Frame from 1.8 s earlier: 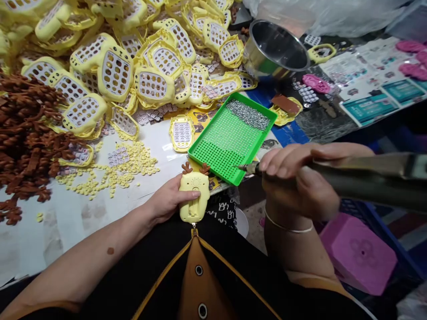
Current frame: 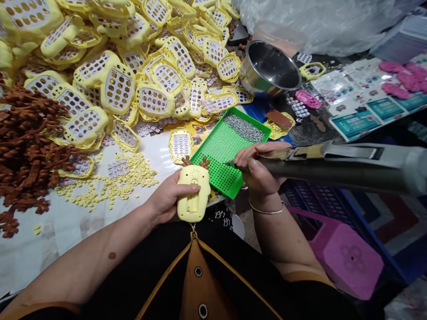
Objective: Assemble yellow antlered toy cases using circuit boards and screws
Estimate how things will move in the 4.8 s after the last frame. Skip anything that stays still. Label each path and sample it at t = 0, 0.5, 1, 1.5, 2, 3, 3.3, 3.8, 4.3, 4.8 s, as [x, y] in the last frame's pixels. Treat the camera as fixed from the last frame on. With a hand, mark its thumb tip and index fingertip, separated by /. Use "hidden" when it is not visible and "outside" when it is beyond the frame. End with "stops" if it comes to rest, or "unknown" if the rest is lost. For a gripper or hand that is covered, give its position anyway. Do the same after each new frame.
yellow antlered toy case: [193, 192] [191, 187] [193, 199] [193, 207] [190, 197] [188, 176] [186, 173] stops
electric screwdriver: [334, 166] [322, 155] [318, 217] [311, 234] [324, 232] [319, 170] [316, 226] [304, 224] [305, 233] [308, 152]
left hand: [204, 189]/[200, 173] [203, 184]/[200, 171] [209, 200]/[206, 186] [208, 210]/[209, 196] [205, 195]/[202, 182] [192, 168]/[188, 160] [189, 165]/[185, 154] stops
right hand: [247, 162]/[258, 151] [240, 157]/[246, 147] [271, 217]/[296, 200] [218, 221]/[234, 225] [267, 236]/[283, 231] [256, 170]/[270, 156] [275, 242]/[286, 217] [223, 217]/[236, 221] [242, 237]/[253, 232] [237, 155]/[242, 147]

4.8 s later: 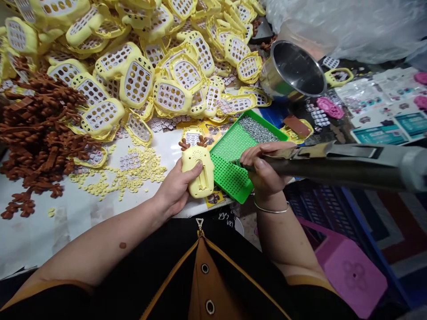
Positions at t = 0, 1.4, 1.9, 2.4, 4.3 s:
yellow antlered toy case: [198, 171] [193, 173] [175, 190] [111, 265] hidden
electric screwdriver: [337, 165] [324, 274] outside outside hidden
left hand: [205, 163]/[198, 154] [197, 163]/[191, 158] [180, 183]/[173, 174] [113, 289]/[118, 245] outside
right hand: [255, 160]/[263, 152] [215, 245]/[231, 260] outside [180, 288]/[179, 241] [23, 273]/[38, 258]

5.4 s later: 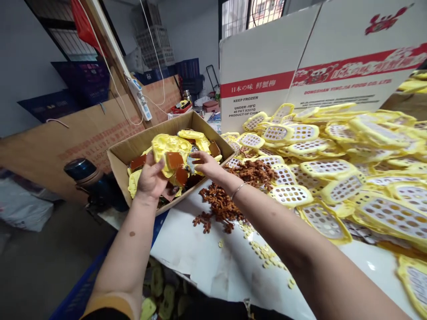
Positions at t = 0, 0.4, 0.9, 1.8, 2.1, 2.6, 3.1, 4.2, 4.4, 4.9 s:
yellow case back shell: [162, 151] [144, 134] [175, 175] [270, 246] [300, 291] [311, 297] [319, 304] [300, 290] [286, 265] [299, 313]
green and brown circuit board: [174, 161] [171, 164] [171, 226] [302, 305] outside outside outside outside [313, 307] [350, 282]
small round black speaker: [188, 176] [186, 197] [182, 233] [278, 260] [269, 255] [279, 257] [281, 253] [267, 244] [254, 232] [274, 268]
left hand: [166, 160]/[161, 150] [136, 132]/[142, 130] [163, 168]/[179, 153] [282, 255]/[262, 208] [303, 269]/[307, 256] [296, 271]/[323, 265] [302, 272]/[325, 271] [316, 273]/[295, 254] [297, 256]/[279, 238] [306, 281]/[301, 276]
right hand: [191, 167]/[186, 158] [189, 170]/[184, 166] [197, 216]/[189, 206] [328, 306]/[306, 275] [308, 285]/[302, 270] [330, 290]/[317, 275] [339, 290]/[330, 278] [328, 297]/[317, 250] outside/[294, 250] [354, 285]/[340, 288]

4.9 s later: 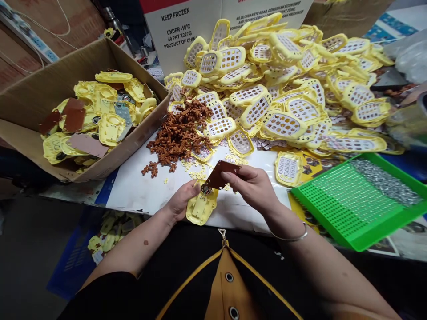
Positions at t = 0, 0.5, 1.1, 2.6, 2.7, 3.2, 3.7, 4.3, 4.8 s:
yellow case back shell: [202, 204] [204, 201] [209, 203] [204, 192] [204, 193] [202, 194] [205, 203] [209, 202] [211, 199]
green and brown circuit board: [223, 174] [225, 171] [220, 180] [209, 195] [208, 196] [204, 196] [207, 206] [210, 205] [211, 202]
left hand: [203, 184]/[211, 185] [214, 189]/[212, 185] [215, 192]/[214, 188] [206, 188]/[207, 179] [204, 190]/[206, 182] [208, 188]/[206, 182] [211, 196]/[211, 190] [217, 196]/[216, 187] [219, 190]/[218, 184]
right hand: [222, 174]/[221, 180] [223, 171]/[229, 172] [228, 183]/[227, 179] [210, 192]/[213, 193] [210, 193]/[213, 193] [211, 195]/[216, 195] [206, 201]/[208, 186] [212, 199]/[209, 184] [215, 202]/[209, 183]

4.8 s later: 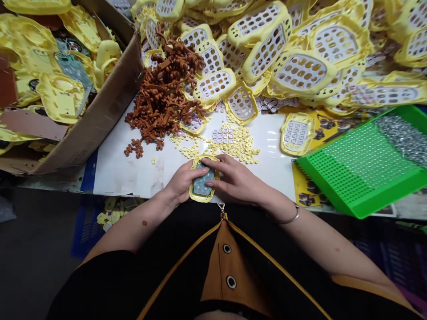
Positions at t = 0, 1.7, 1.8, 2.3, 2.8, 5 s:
yellow case back shell: [204, 179] [225, 178] [238, 182] [303, 191] [300, 186] [294, 188]
green and brown circuit board: [204, 181] [224, 181] [237, 184] [301, 193] [298, 189] [295, 192]
small round black speaker: [204, 164] [231, 160] [248, 164] [317, 177] [310, 174] hidden
left hand: [212, 169]/[211, 160] [242, 181]/[232, 164] [259, 185]/[246, 166] [335, 199]/[313, 179] [330, 191]/[302, 175] [316, 192]/[312, 180]

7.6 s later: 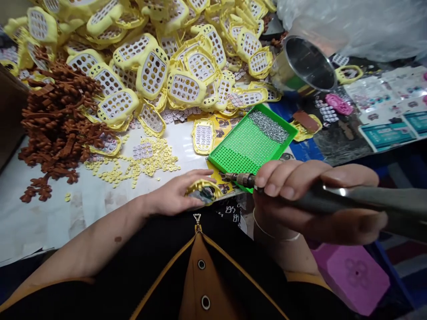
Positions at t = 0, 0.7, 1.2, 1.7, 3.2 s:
electric screwdriver: [340, 201] [356, 205] [360, 207] [312, 224] [284, 215]
yellow case back shell: [204, 188] [215, 193] [211, 191] [193, 173] [193, 173]
green and brown circuit board: [207, 194] [209, 196] [211, 197] [194, 175] [194, 175]
left hand: [207, 202]/[216, 182] [206, 207]/[232, 188] [208, 204]/[220, 187] [205, 169]/[197, 160] [203, 170]/[199, 162]
right hand: [375, 218]/[336, 190] [356, 219]/[328, 196] [374, 220]/[335, 191] [254, 221]/[246, 195] [225, 214]/[221, 199]

